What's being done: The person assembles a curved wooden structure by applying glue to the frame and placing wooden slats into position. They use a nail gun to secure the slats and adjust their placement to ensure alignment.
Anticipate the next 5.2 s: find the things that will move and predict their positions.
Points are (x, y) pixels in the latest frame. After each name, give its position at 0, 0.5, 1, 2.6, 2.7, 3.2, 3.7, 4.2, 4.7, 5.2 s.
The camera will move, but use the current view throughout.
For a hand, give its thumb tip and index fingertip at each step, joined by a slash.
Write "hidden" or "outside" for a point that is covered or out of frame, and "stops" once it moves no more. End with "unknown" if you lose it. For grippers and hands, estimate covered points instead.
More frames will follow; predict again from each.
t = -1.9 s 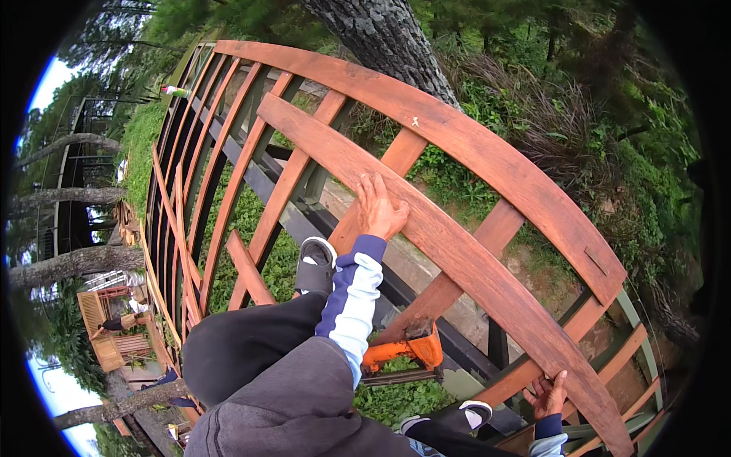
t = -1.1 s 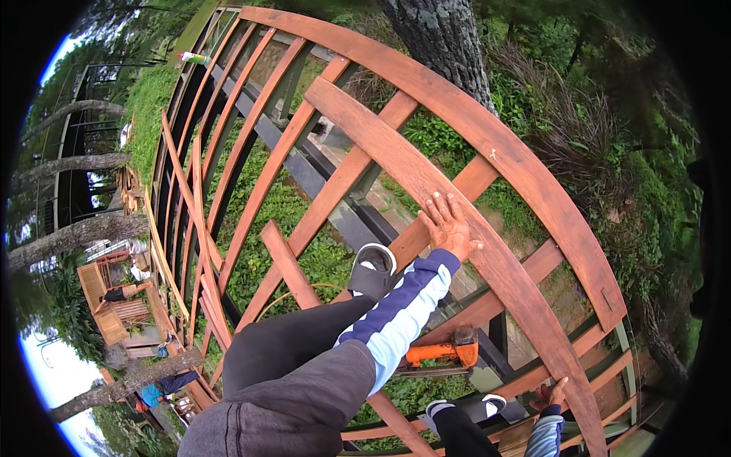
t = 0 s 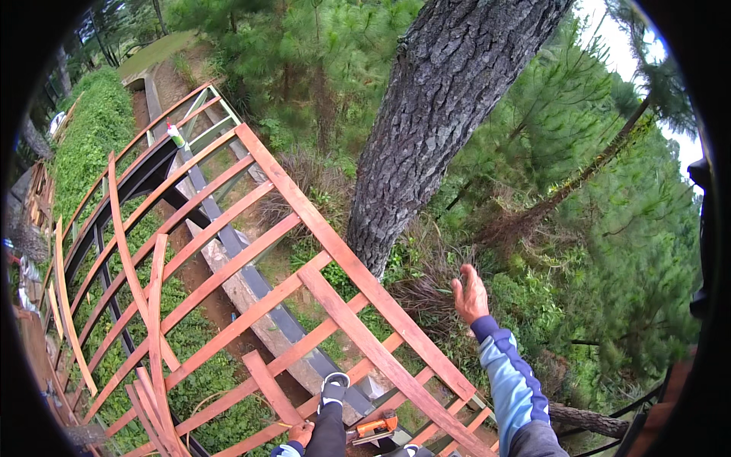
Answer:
left hand: (313, 423)/(308, 427) outside outside (151, 244)/(154, 251) (143, 197)/(145, 202) (155, 177)/(155, 183) (161, 169)/(157, 176) (175, 150)/(163, 160) (177, 143)/(165, 142) (173, 145)/(168, 142)
right hand: (456, 283)/(464, 269) (477, 44)/(532, 56) (488, 70)/(534, 67) (509, 65)/(567, 90) (528, 84)/(583, 104) (537, 101)/(599, 122) (531, 72)/(560, 79) (293, 217)/(305, 216) (246, 232)/(273, 237) (234, 190)/(242, 190)

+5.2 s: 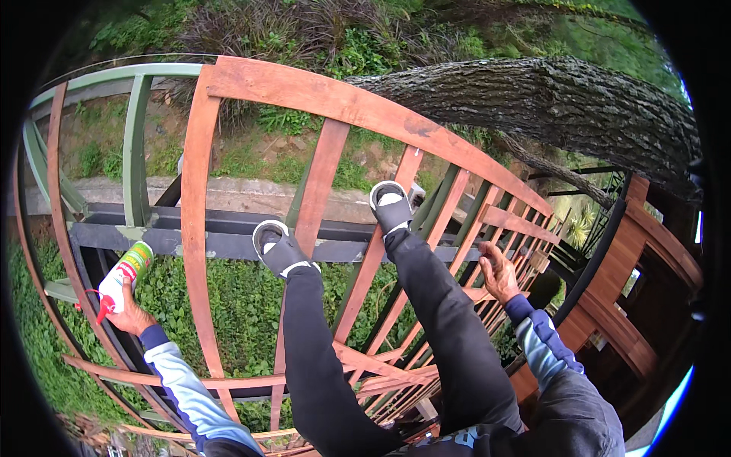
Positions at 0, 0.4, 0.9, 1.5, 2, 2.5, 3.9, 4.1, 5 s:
white and green glue bottle with red nozzle: (123, 278) (313, 301) (502, 321) (526, 340) (532, 355) (539, 340) (548, 264) (531, 246) (500, 219)
left hand: (123, 280)/(106, 288) (310, 319)/(255, 296) (491, 337)/(482, 298) (507, 363)/(516, 309) (535, 341)/(542, 266) unknown
right hand: (482, 260)/(483, 246) (404, 304)/(419, 256) (437, 331)/(470, 283) (467, 357)/(503, 308) (511, 359)/(524, 338) (524, 338)/(530, 331) (534, 272)/(542, 261) (519, 255)/(527, 242) (495, 231)/(499, 220)

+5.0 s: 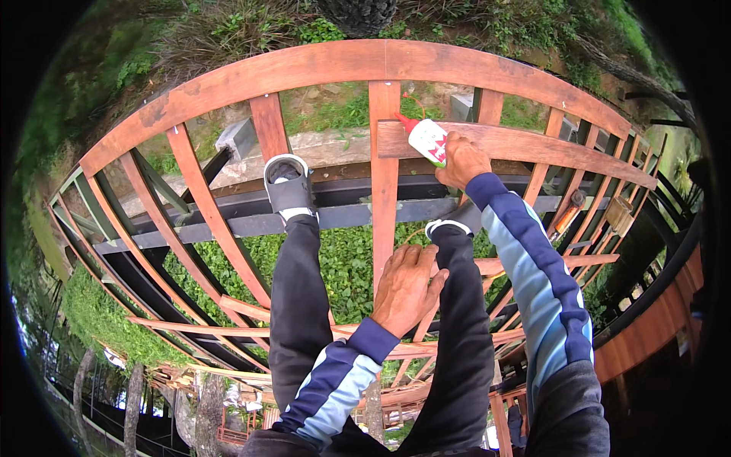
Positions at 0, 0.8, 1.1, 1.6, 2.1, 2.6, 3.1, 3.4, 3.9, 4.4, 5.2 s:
white and green glue bottle with red nozzle: (434, 144) (432, 144) (432, 143) (431, 125) (427, 133) (430, 147) (428, 141) (445, 155) (511, 154) (511, 154) (517, 129)
right hand: (443, 169)/(455, 144) (440, 166)/(450, 146) (438, 164)/(448, 144) (438, 143)/(449, 129) (434, 153)/(445, 139) (440, 169)/(449, 152) (432, 166)/(446, 145) (437, 181)/(457, 155) (511, 178)/(523, 169) (518, 175)/(526, 165) (526, 148)/(532, 139)

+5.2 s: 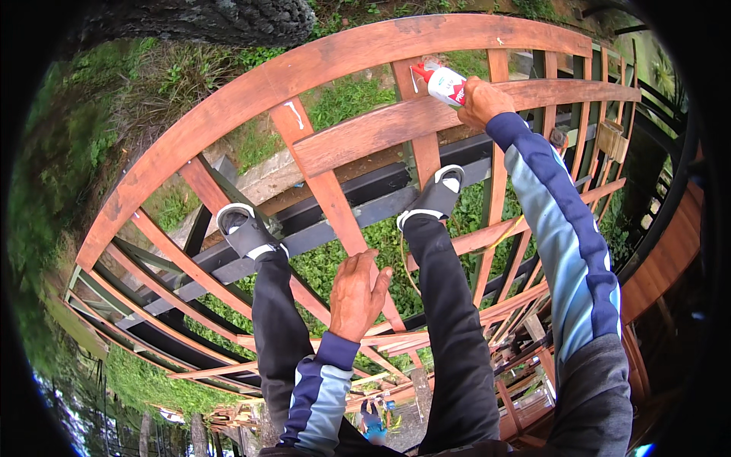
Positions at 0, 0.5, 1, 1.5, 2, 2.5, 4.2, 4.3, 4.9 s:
white and green glue bottle with red nozzle: (451, 89) (446, 91) (463, 115) (522, 105) (529, 94) (526, 77) (512, 117) (515, 115) (593, 230)
left hand: (387, 273)/(373, 252) (387, 273)/(374, 252) (382, 270)/(370, 250) (377, 267)/(365, 249) (373, 262)/(361, 247) (373, 263)/(360, 247) (362, 260)/(348, 247) (360, 257)/(347, 242) unknown
right hand: (467, 106)/(473, 94) (463, 109)/(469, 97) (464, 142)/(476, 122) (526, 125)/(535, 117) (541, 110)/(543, 98) (537, 92)/(537, 82) (501, 131)/(517, 117) (504, 128)/(521, 115) (583, 231)/(595, 221)

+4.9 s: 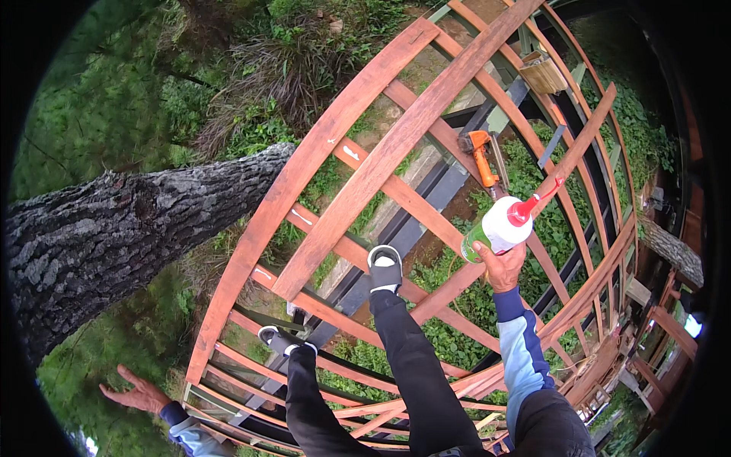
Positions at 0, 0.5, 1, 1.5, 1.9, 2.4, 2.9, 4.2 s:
white and green glue bottle with red nozzle: (499, 228) (615, 266) (651, 278) (663, 132) hidden (570, 46) (460, 82) (437, 97)
right hand: (473, 244)/(504, 214) (599, 273)/(616, 256) (641, 282)/(653, 268) (654, 131)/(658, 125) unknown

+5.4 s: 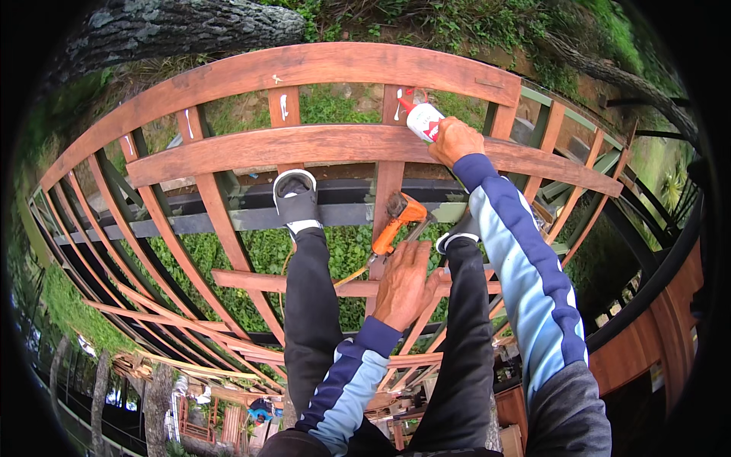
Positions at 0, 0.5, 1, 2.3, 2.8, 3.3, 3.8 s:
white and green glue bottle with red nozzle: (428, 125) (436, 137) (453, 159) (517, 167) (521, 151) (523, 142) (518, 159)
left hand: (437, 272)/(426, 241) (436, 272)/(425, 242) (430, 276)/(421, 248) (421, 276)/(413, 249) unknown
right hand: (439, 143)/(445, 134) (447, 160)/(454, 144) (444, 184)/(463, 155) (522, 186)/(530, 178) (526, 170)/(531, 164) (528, 159)/(534, 153) (524, 178)/(530, 170)

